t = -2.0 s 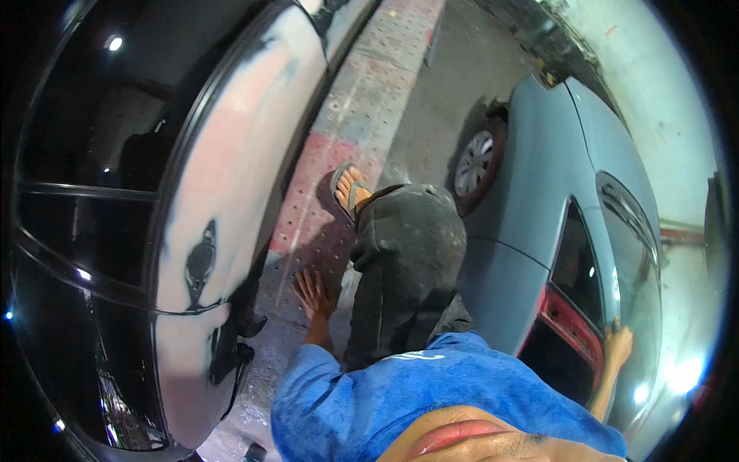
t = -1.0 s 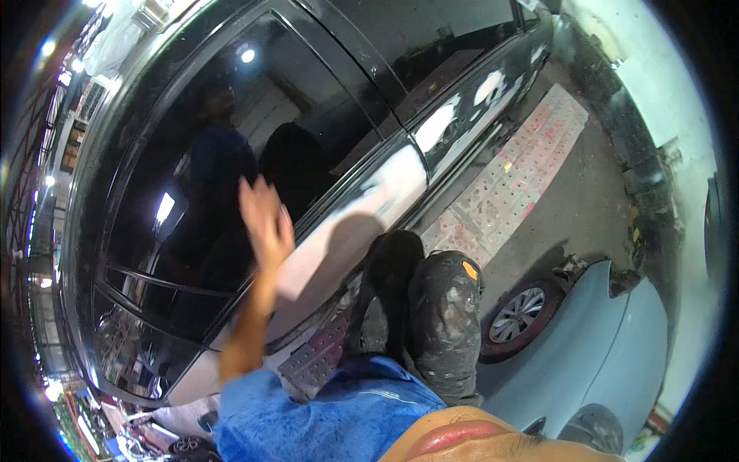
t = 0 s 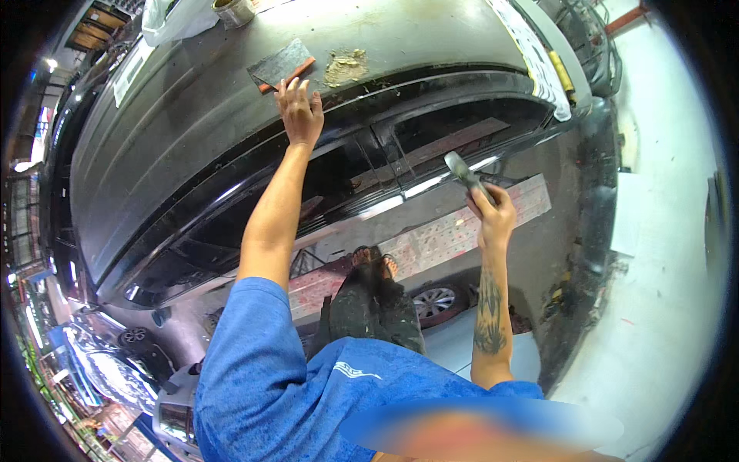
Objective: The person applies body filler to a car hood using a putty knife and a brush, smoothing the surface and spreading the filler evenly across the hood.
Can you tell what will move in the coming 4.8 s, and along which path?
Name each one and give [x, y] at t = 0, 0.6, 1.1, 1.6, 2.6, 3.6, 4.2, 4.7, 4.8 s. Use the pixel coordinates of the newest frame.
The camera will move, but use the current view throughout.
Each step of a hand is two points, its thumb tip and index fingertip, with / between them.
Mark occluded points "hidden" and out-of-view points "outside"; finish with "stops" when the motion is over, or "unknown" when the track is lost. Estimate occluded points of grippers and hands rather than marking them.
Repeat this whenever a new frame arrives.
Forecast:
narrow putty knife with dark handle: [469, 178] [382, 85] [368, 86] [376, 88] [355, 74] [354, 89] [345, 84] [355, 83] [353, 82]
right hand: [479, 186]/[485, 184] [386, 91]/[384, 76] [368, 91]/[367, 80] [375, 92]/[375, 83] [361, 81]/[358, 71] [351, 88]/[352, 78] [340, 82]/[346, 75] [356, 85]/[361, 78] [356, 86]/[361, 78]

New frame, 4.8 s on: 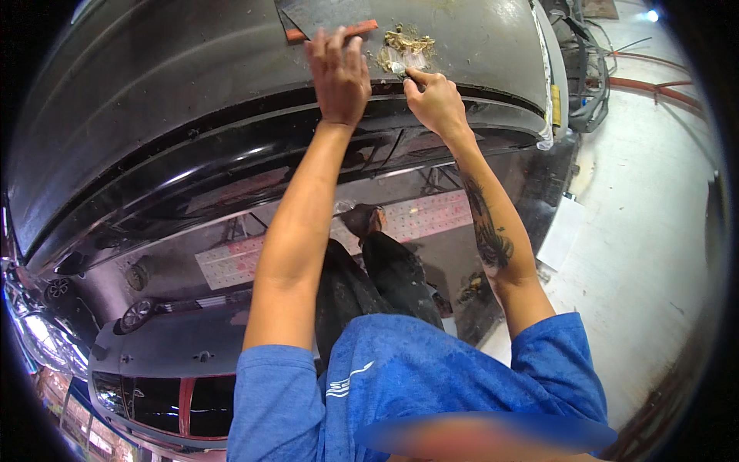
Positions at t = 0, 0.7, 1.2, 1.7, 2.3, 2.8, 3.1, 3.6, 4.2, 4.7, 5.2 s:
narrow putty knife with dark handle: [404, 74] [402, 71] [408, 66] [405, 62] [396, 68] [401, 63] [419, 71] [423, 65] [424, 68] [429, 71] [407, 70]
wide metal spreader with orange grip: [330, 17] [268, 21] [246, 33] [278, 61] [280, 60] [282, 74] [284, 74] [304, 50] [309, 61] [280, 66] [295, 69]
left hand: [364, 55]/[362, 35] [252, 36]/[258, 24] [226, 52]/[222, 48] [278, 79]/[284, 59] [278, 76]/[286, 56] [281, 97]/[297, 69] [285, 92]/[298, 67] [302, 67]/[311, 47] [307, 78]/[316, 59] [270, 83]/[292, 56] [279, 84]/[303, 58]
right hand: [410, 83]/[412, 72] [408, 82]/[406, 81] [408, 65]/[405, 53] [409, 72]/[406, 62] [398, 77]/[400, 73] [401, 67]/[400, 54] [419, 71]/[418, 61] [425, 73]/[423, 63] [426, 69]/[422, 60] [433, 81]/[429, 66] [411, 83]/[405, 65]

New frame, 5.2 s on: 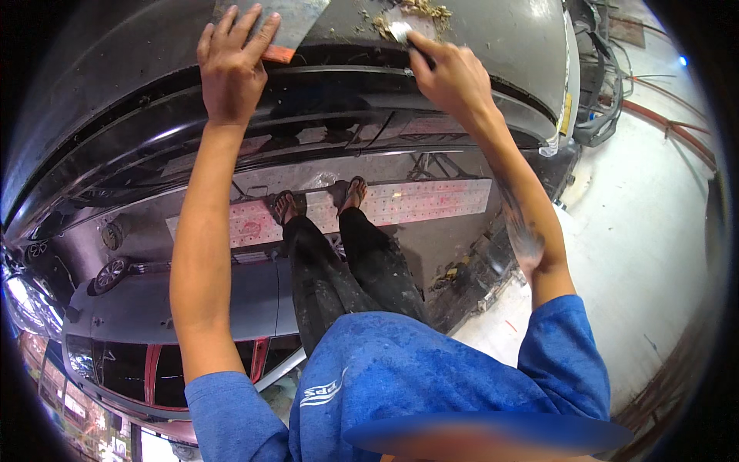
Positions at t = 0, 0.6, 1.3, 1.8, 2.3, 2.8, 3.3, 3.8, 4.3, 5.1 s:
narrow putty knife with dark handle: [412, 42] [410, 53] [414, 42] [397, 47] [404, 46] [413, 34] [468, 59] [444, 59] [442, 52] [440, 59]
left hand: [252, 43]/[283, 13] [253, 44]/[282, 13] [264, 45]/[290, 17] [272, 49]/[297, 19] [276, 48]/[301, 15] [282, 40]/[293, 17] [271, 48]/[297, 16] [253, 49]/[283, 19] [248, 51]/[278, 22] [247, 45]/[277, 17]
right hand: [415, 58]/[410, 36] [415, 64]/[414, 45] [412, 44]/[416, 34] [401, 54]/[403, 44] [402, 44]/[404, 36] [412, 43]/[414, 34] [466, 63]/[467, 49] [447, 69]/[446, 50] [444, 63]/[438, 44] [446, 65]/[439, 46]

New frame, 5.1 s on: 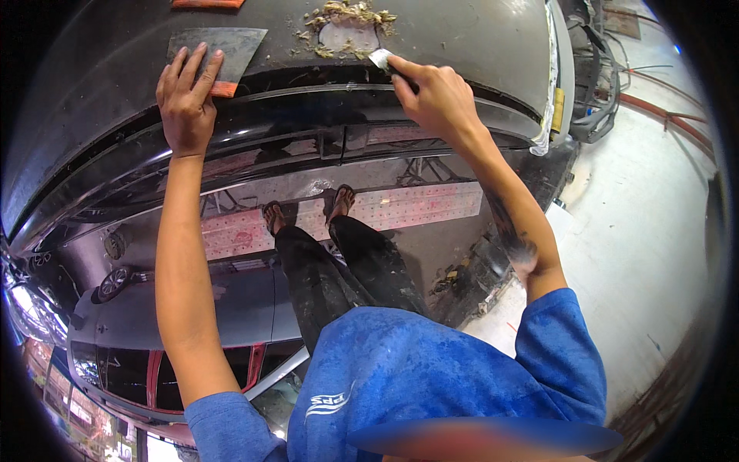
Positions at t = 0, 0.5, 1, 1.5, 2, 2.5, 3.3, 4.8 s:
narrow putty knife with dark handle: [390, 67] [373, 48] [370, 63] [362, 63] [363, 63] [359, 62] [367, 58] [357, 57]
wide metal spreader with orange grip: [214, 59] [216, 56] [222, 67] [228, 67] [228, 54] [231, 52] [238, 52] [232, 57]
left hand: [202, 77]/[223, 49] [203, 78]/[225, 48] [213, 70]/[221, 49] [212, 70]/[221, 49] [214, 72]/[235, 42] [222, 74]/[241, 45] [233, 77]/[251, 47] [226, 81]/[244, 54]
right hand: [396, 73]/[390, 53] [373, 59]/[375, 47] [373, 81]/[372, 59] [365, 75]/[367, 55] [361, 74]/[365, 57] [356, 72]/[362, 57] [365, 71]/[373, 58] [355, 62]/[361, 52]

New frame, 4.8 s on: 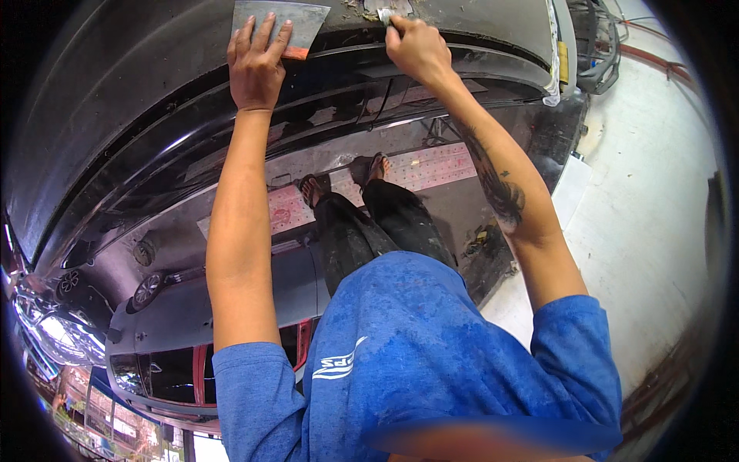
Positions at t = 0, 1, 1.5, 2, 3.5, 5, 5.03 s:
narrow putty knife with dark handle: [391, 22] [433, 10] [427, 8] outside outside [168, 9] [168, 9]
wide metal spreader with orange grip: [278, 28] [280, 29] [272, 34] [269, 33] [294, 20] [269, 34] [268, 33]
left hand: [273, 50]/[291, 24] [277, 51]/[294, 23] [264, 55]/[285, 26] [261, 55]/[282, 26] [304, 41]/[306, 19] [266, 56]/[277, 30] [265, 53]/[276, 28]
right hand: [392, 26]/[393, 18] [439, 21]/[433, 9] [428, 19]/[421, 0] outside outside outside outside

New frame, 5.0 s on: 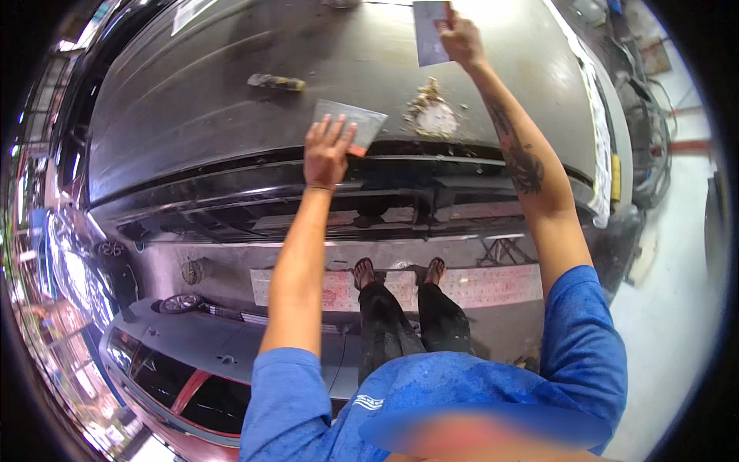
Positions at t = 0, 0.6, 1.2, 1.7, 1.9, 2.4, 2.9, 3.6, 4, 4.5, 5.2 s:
wide metal spreader with orange grip: [348, 126] [395, 136] [405, 123] [403, 118] [406, 111] [371, 112] [388, 108] [395, 103] [393, 95] [397, 100] [410, 106]
wide metal spreader with orange grip: [433, 32] [467, 65] [428, 77] [421, 93] [437, 109] [507, 93] [467, 114] [437, 96] [464, 78] [454, 128] [479, 61]
left hand: [343, 142]/[353, 123] [384, 136]/[378, 130] [394, 124]/[383, 125] [398, 117]/[391, 106] [395, 112]/[394, 104] [357, 110]/[359, 102] [376, 104]/[369, 99] [386, 97]/[385, 90] [378, 96]/[377, 91] [381, 100]/[380, 93] [384, 107]/[392, 97]
right hand: [434, 21]/[442, 25] [457, 49]/[456, 25] [423, 65]/[409, 38] [431, 98]/[425, 82] [452, 113]/[445, 100] [511, 83]/[511, 77] [474, 104]/[479, 112] [438, 74]/[436, 78] [478, 72]/[478, 67] [471, 135]/[462, 119] [482, 57]/[464, 50]

